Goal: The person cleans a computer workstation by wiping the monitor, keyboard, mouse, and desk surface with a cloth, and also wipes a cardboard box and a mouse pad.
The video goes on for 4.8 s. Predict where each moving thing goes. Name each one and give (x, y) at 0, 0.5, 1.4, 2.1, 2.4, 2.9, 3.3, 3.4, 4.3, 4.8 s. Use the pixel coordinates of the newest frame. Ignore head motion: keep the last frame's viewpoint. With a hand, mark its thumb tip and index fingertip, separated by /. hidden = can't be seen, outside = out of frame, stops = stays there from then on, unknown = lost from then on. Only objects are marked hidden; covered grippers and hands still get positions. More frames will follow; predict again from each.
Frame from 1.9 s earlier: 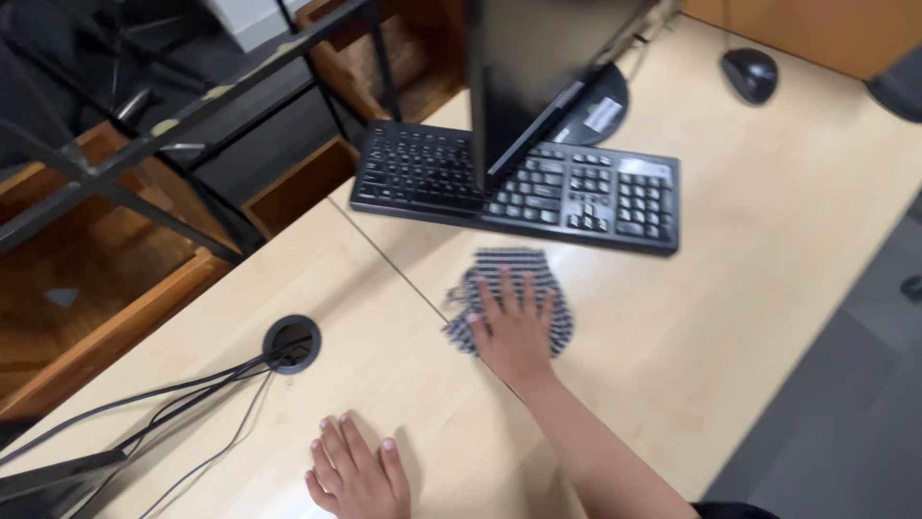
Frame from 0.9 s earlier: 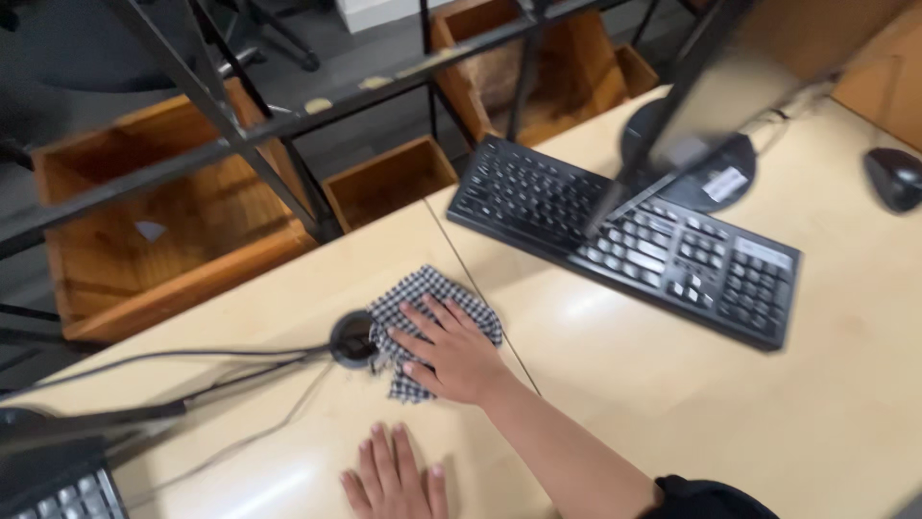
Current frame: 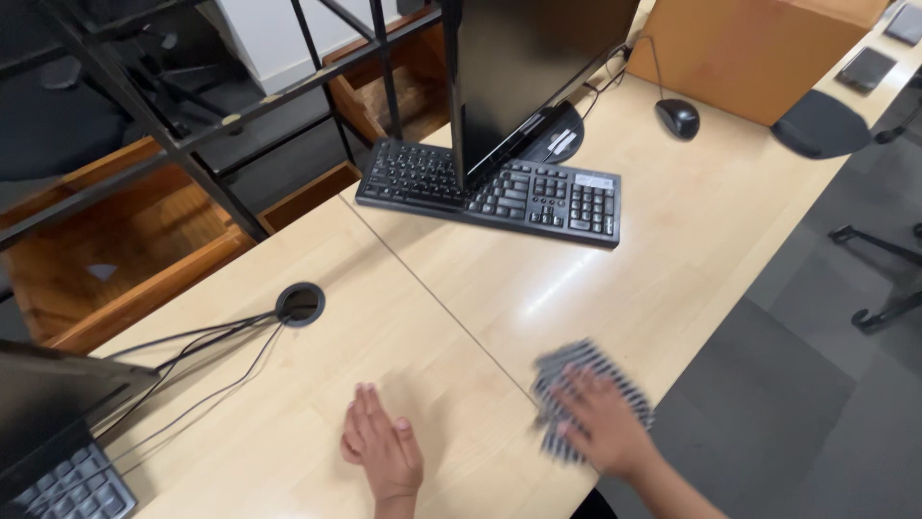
black-and-white checkered cloth: (591, 399) (466, 428) (502, 445) (546, 338) (477, 325) (640, 294) (611, 327) (550, 357) (376, 269) (347, 237)
left hand: (401, 418)/(371, 388) (499, 440)/(480, 393) (450, 416)/(426, 377) (445, 396)/(423, 362) (438, 399)/(415, 368) (471, 350)/(445, 325) (518, 360)/(489, 325) (542, 385)/(518, 342) (410, 256)/(377, 235) (377, 221)/(345, 202)
right hand: (563, 426)/(556, 382) (450, 475)/(430, 431) (483, 487)/(463, 449) (521, 358)/(520, 325) (458, 349)/(449, 314) (616, 307)/(620, 277) (582, 340)/(599, 306) (538, 366)/(536, 334) (519, 372)/(539, 340) (522, 365)/(543, 335)

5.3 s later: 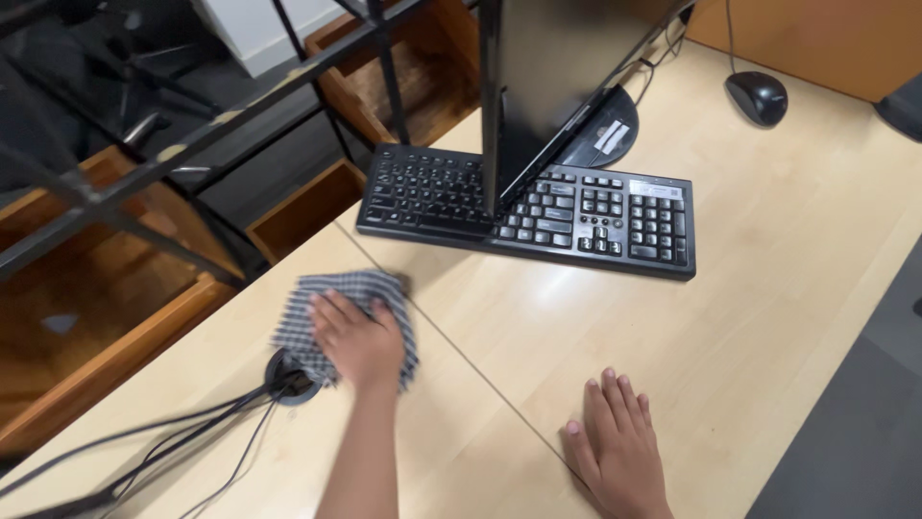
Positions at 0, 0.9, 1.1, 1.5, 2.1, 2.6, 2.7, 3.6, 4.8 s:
black-and-white checkered cloth: (346, 329) (272, 513) (333, 470) (287, 516) (350, 514) (577, 490) outside outside outside
left hand: (377, 300)/(326, 291) (300, 466)/(242, 470) (357, 425)/(302, 428) (318, 470)/(260, 470) (388, 482)/(329, 472) (625, 499)/(583, 437) outside/(575, 473) (510, 485)/(451, 480) outside
right hand: (576, 423)/(597, 382) (591, 415)/(607, 374) (590, 415)/(608, 374) (592, 414)/(609, 374) (586, 412)/(602, 374) (642, 398)/(617, 376) (653, 395)/(620, 377) (701, 485)/(686, 447) outside

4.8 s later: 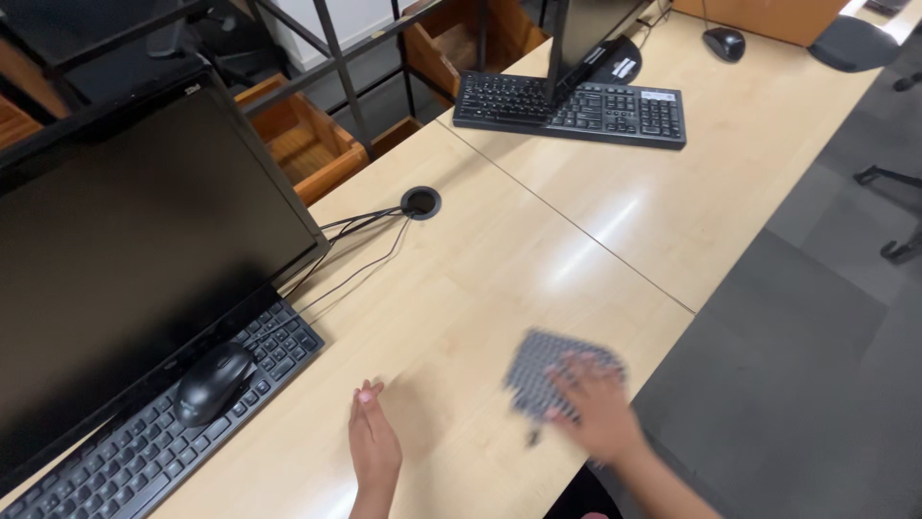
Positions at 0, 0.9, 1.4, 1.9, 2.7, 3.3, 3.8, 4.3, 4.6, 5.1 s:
black-and-white checkered cloth: (565, 378) (495, 368) (459, 260) (365, 398) (406, 393) (592, 335) (537, 354) (485, 411) (566, 322) (428, 336)
left hand: (366, 394)/(381, 386) (328, 418)/(342, 403) (298, 443)/(312, 426) (304, 440)/(312, 422) (307, 437)/(316, 419) (364, 420)/(369, 406) (353, 460)/(356, 442) outside/(317, 508) outside/(305, 513) outside
right hand: (548, 413)/(551, 368) (485, 404)/(481, 356) (439, 285)/(448, 248) (362, 443)/(342, 401) (395, 432)/(389, 382) (574, 361)/(584, 318) (523, 388)/(529, 344) (492, 456)/(472, 410) (546, 342)/(554, 305) (413, 369)/(413, 327)

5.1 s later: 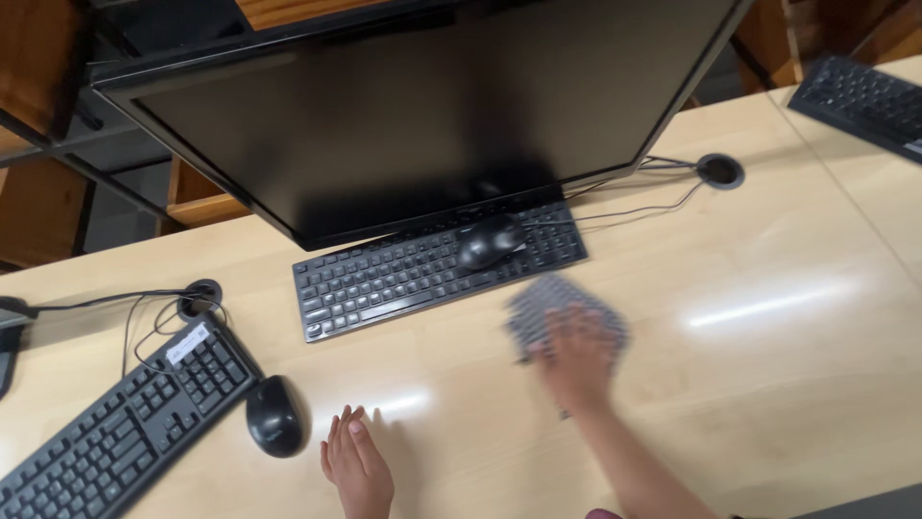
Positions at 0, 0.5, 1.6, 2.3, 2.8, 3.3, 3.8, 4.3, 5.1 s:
black-and-white checkered cloth: (566, 326) (548, 382) (535, 484) (530, 399) (692, 321) (592, 237) (661, 289) (536, 288) (576, 387)
black wired mouse: (490, 242) (490, 242) (490, 242) (490, 242) (490, 242) (490, 242) (490, 242) (523, 260) (567, 284)
left hand: (353, 426)/(358, 408) (354, 410)/(360, 394) (381, 402)/(344, 387) (393, 400)/(352, 382) (364, 381)/(340, 396) (357, 394)/(341, 409) (477, 304)/(435, 267) (564, 322)/(544, 280) (593, 295)/(547, 284)
right hand: (535, 347)/(555, 309) (525, 419)/(534, 375) outside/(520, 475) (510, 432)/(518, 386) (653, 329)/(684, 306) (560, 246)/(566, 214) (645, 302)/(650, 281) (540, 317)/(535, 298) (582, 365)/(565, 354)

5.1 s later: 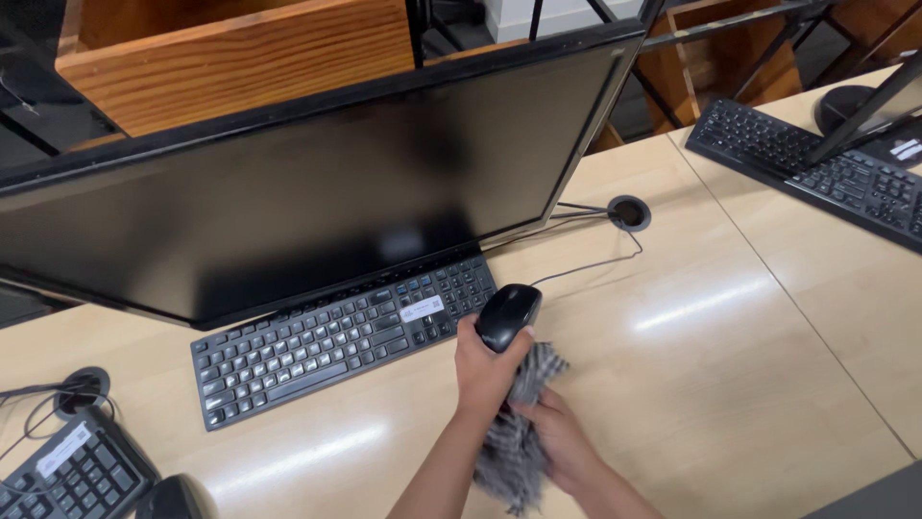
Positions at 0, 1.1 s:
black-and-white checkered cloth: (519, 425) (703, 276)
black wired mouse: (507, 316) (749, 231)
left hand: (528, 335)/(485, 321) (364, 391)/(345, 380)
right hand: (524, 402)/(507, 391) (712, 276)/(721, 266)

